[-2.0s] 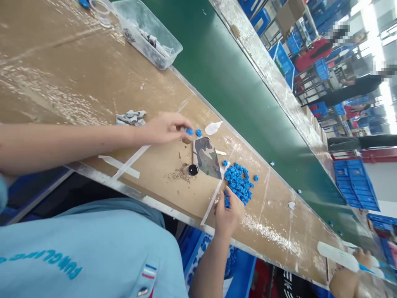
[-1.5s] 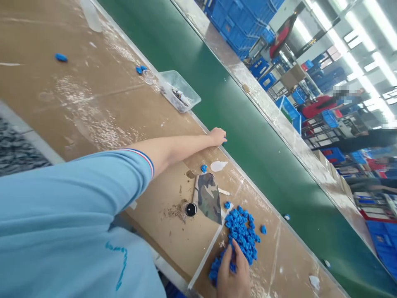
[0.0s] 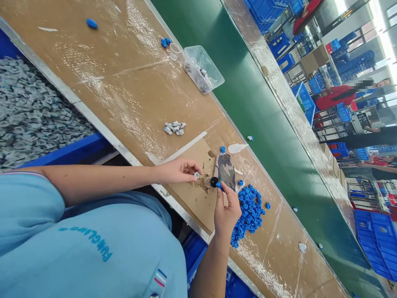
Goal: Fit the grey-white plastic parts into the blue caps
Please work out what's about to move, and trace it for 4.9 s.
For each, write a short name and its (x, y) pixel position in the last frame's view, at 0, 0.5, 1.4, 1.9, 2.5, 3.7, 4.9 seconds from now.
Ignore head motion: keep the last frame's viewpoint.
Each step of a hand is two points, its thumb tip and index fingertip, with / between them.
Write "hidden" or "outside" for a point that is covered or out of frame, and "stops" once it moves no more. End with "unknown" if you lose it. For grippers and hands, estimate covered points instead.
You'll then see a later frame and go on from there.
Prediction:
blue cap: (219, 185) (216, 183) (200, 189) (200, 189) (200, 190) (211, 178) (248, 131)
grey-white plastic part: (197, 175) (198, 177) (197, 187) (197, 188) (196, 189) (207, 175) (246, 128)
left hand: (199, 182)/(201, 176) (199, 185)/(204, 179) (200, 195)/(202, 187) (201, 194)/(200, 186) (199, 197)/(201, 189) (200, 180)/(206, 173) (179, 136)/(182, 134)
right hand: (220, 190)/(221, 183) (219, 188)/(218, 182) (202, 195)/(202, 189) (199, 197)/(202, 189) (198, 199)/(199, 192) (211, 207)/(213, 199) (250, 201)/(251, 196)

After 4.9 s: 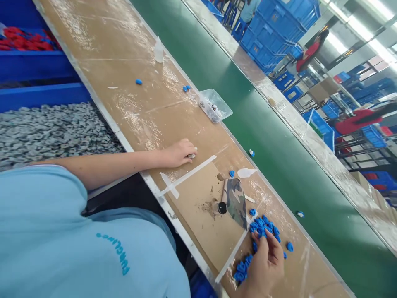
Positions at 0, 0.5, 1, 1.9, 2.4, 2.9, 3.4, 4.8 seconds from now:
blue cap: (262, 233) (231, 220) (225, 210) (210, 212) (208, 213) (209, 212) (207, 214) (205, 226)
grey-white plastic part: (192, 155) (205, 188) (208, 206) (206, 210) (205, 211) (206, 211) (205, 210) (207, 222)
left hand: (191, 160)/(193, 157) (205, 188)/(207, 186) (208, 215)/(209, 206) (206, 217)/(211, 210) (207, 221)/(208, 211) (210, 218)/(210, 210) (206, 224)/(210, 213) (203, 225)/(202, 227)
right hand: (264, 236)/(266, 230) (230, 225)/(231, 215) (228, 216)/(228, 210) (212, 219)/(212, 211) (208, 223)/(209, 216) (208, 222)/(209, 215) (207, 225)/(208, 217) (200, 234)/(205, 227)

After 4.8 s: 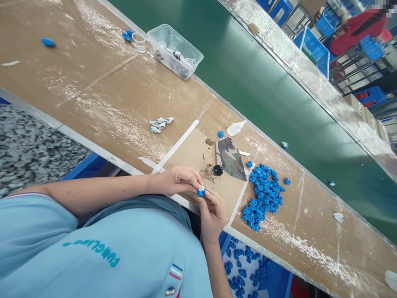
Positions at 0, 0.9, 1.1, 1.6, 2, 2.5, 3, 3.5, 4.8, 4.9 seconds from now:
blue cap: (201, 193) (201, 192) (199, 192) (231, 141) (235, 121) (238, 104) stops
grey-white plastic part: (202, 189) (199, 188) (198, 188) (229, 138) (232, 118) (234, 100) stops
blue cap: hidden hidden hidden hidden hidden (258, 189) (233, 187) (225, 183) (223, 173) (226, 174)
grey-white plastic part: hidden hidden hidden hidden hidden hidden (154, 131) (188, 164) (200, 171) (201, 173)
left hand: (199, 192)/(200, 194) (205, 192)/(195, 189) (205, 192)/(195, 189) (212, 139)/(207, 140) unknown
right hand: (201, 199)/(204, 193) (199, 196)/(203, 188) (199, 196)/(202, 189) (243, 195)/(248, 188) (258, 187)/(259, 185) (257, 192)/(261, 187) (231, 189)/(235, 180) (223, 186)/(227, 178) (225, 177)/(226, 170) (226, 179)/(227, 172)

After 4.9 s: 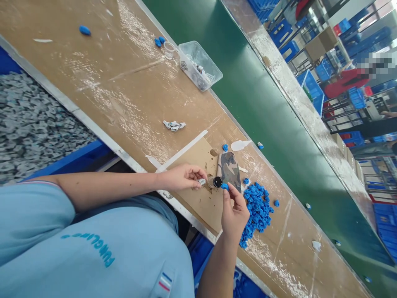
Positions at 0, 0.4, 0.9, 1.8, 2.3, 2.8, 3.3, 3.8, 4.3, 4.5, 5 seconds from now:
blue cap: (225, 186) (209, 189) (204, 192) (204, 192) (205, 192) (206, 194) (203, 212) (253, 128) (251, 116) (254, 119) (254, 119)
grey-white plastic part: (202, 181) (204, 187) (200, 191) (200, 191) (201, 191) (203, 191) (202, 207) (251, 127) (249, 114) (251, 117) (251, 117)
blue cap: hidden hidden hidden hidden hidden hidden hidden hidden (247, 198) (245, 202) (232, 200)
left hand: (204, 189)/(205, 181) (203, 190)/(206, 190) (202, 194)/(201, 192) (207, 193)/(200, 192) (208, 194)/(201, 193) (206, 194)/(204, 192) (199, 211)/(198, 214) (229, 125)/(226, 124) (238, 118)/(238, 110) (223, 121)/(225, 111) (173, 131)/(177, 134)
right hand: (225, 191)/(226, 184) (210, 194)/(212, 187) (207, 199)/(207, 191) (204, 200)/(206, 192) (204, 198)/(204, 192) (205, 201)/(207, 195) (202, 218)/(206, 216) (248, 202)/(249, 199) (247, 198)/(247, 197) (246, 204)/(246, 201) (231, 201)/(233, 195)

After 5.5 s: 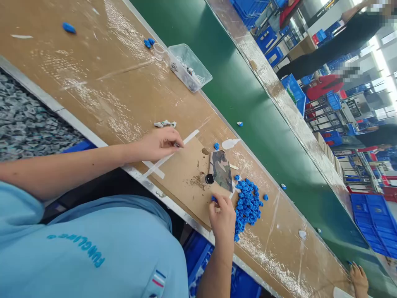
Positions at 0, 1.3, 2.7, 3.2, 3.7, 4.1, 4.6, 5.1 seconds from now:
blue cap: (214, 199) (212, 179) (202, 184) (201, 189) (197, 193) (198, 194) (195, 194) (199, 192)
grey-white plastic part: (179, 145) (193, 174) (197, 183) (197, 187) (193, 192) (194, 193) (192, 192) (196, 189)
left hand: (178, 148)/(182, 149) (195, 180)/(200, 175) (199, 189)/(200, 184) (197, 190)/(201, 185) (194, 194)/(202, 189) (197, 196)/(200, 188) (196, 198)/(196, 189) (196, 190)/(197, 184)
right hand: (214, 201)/(210, 193) (215, 184)/(213, 178) (204, 191)/(206, 183) (203, 194)/(205, 187) (199, 199)/(199, 193) (198, 200)/(201, 192) (194, 201)/(195, 192) (203, 205)/(206, 194)

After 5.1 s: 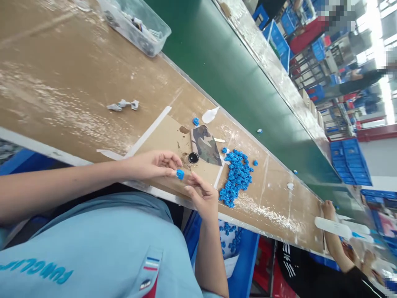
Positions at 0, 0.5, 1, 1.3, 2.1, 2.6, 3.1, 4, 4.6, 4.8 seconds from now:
blue cap: (180, 174) (195, 76) (198, 74) stops
grey-white plastic part: (176, 172) (192, 75) (195, 73) stops
blue cap: hidden hidden (226, 185) (217, 181) (202, 172) (209, 170) (203, 160) (203, 160) (199, 162) (192, 168)
grey-white plastic part: hidden hidden hidden hidden (158, 138) (173, 169) (169, 162) (176, 163) (179, 165) (179, 168)
left hand: (179, 173)/(181, 166) (196, 79)/(194, 76) (191, 80)/(195, 72) (140, 87)/(143, 84) (160, 142)/(162, 137) (174, 174)/(176, 166) (174, 162)/(175, 159) (179, 168)/(179, 161) (179, 170)/(180, 163) (179, 173)/(180, 165)
right hand: (192, 185)/(194, 174) (231, 190)/(233, 189) (223, 189)/(226, 183) (213, 185)/(218, 177) (202, 177)/(207, 169) (206, 172)/(208, 165) (204, 164)/(205, 157) (203, 162)/(205, 157) (203, 167)/(202, 160) (193, 173)/(195, 165)

